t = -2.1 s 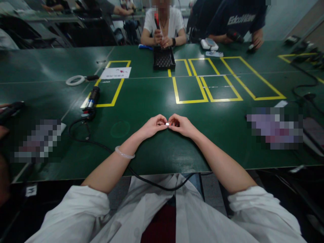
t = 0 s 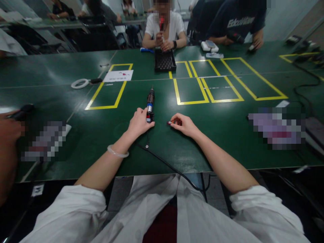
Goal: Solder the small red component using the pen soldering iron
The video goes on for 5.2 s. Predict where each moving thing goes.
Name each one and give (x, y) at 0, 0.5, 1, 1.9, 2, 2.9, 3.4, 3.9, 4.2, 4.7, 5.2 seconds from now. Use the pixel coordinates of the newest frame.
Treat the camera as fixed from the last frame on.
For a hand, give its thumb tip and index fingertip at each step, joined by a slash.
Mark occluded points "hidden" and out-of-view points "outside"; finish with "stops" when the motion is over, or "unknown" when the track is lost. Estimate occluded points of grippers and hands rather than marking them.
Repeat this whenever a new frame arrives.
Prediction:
black and blue corded pen tool: (150, 106) (171, 109) (170, 110) (172, 109) (173, 109) (115, 104) (99, 103) (95, 104) stops
small red component: (169, 123) (172, 124) (171, 123) (172, 122) (172, 122) (112, 117) (97, 113) (136, 120) (164, 125) (167, 125) (168, 123)
left hand: (154, 123)/(149, 111) (171, 128)/(169, 116) (171, 128)/(169, 116) (172, 125)/(168, 113) (172, 125)/(167, 113) (119, 116)/(110, 108) (102, 114)/(91, 110) unknown

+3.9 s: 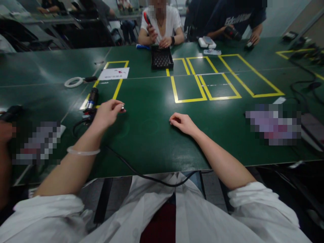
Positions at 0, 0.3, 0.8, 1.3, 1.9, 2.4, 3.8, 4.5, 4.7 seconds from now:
small red component: (133, 119) (162, 124) (164, 123) stops
right hand: (171, 122)/(171, 123) (167, 126)/(166, 120) stops

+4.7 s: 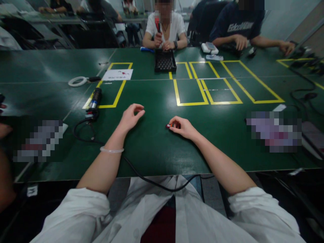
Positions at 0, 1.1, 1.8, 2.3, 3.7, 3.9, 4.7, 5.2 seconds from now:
black and blue corded pen tool: (94, 104) hidden (171, 112) (171, 112) (112, 104) (94, 103) (91, 102) (92, 106)
small red component: (169, 126) (168, 125) (171, 124) (170, 123) (109, 117) (92, 115) (88, 109) (169, 125)

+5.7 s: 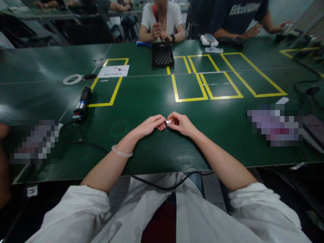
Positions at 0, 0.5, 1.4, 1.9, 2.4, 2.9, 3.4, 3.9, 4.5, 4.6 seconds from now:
black and blue corded pen tool: (83, 103) (83, 103) (83, 103) (83, 103) (83, 103) (83, 103) (83, 103) (84, 102) (109, 101) (119, 102)
left hand: (166, 119)/(165, 124) (168, 124)/(166, 124) (168, 126)/(165, 121) (166, 125)/(165, 121) (166, 126)/(165, 122) (167, 125)/(165, 121) (114, 110)/(108, 105) (87, 118)/(80, 114) (119, 116)/(108, 109) (127, 117)/(116, 108)

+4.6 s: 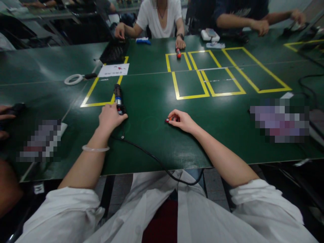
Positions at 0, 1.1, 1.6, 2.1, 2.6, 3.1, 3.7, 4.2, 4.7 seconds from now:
black and blue corded pen tool: (119, 100) (166, 105) (167, 106) (167, 105) (159, 105) (112, 104) (87, 104) (85, 106) (85, 106)
small red component: (167, 120) (168, 119) (168, 118) (169, 120) (157, 120) (111, 118) (87, 117) (90, 104) (165, 115)
left hand: (127, 115)/(117, 107) (167, 125)/(165, 111) (167, 125)/(165, 110) (170, 122)/(165, 110) (158, 123)/(154, 110) (116, 118)/(106, 109) (95, 119)/(85, 113) (97, 107)/(92, 106) (167, 116)/(169, 110)

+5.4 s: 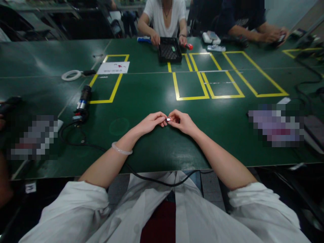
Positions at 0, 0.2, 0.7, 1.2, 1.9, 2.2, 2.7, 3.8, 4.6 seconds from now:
black and blue corded pen tool: (83, 103) (83, 103) (83, 103) (83, 103) (83, 103) (83, 103) (83, 103) (88, 103) (158, 103)
left hand: (167, 119)/(167, 120) (169, 121)/(167, 120) (168, 124)/(166, 120) (168, 124)/(166, 120) (168, 124)/(166, 119) (167, 124)/(166, 120) (163, 121)/(165, 119) (101, 117)/(89, 112) (158, 121)/(153, 109)

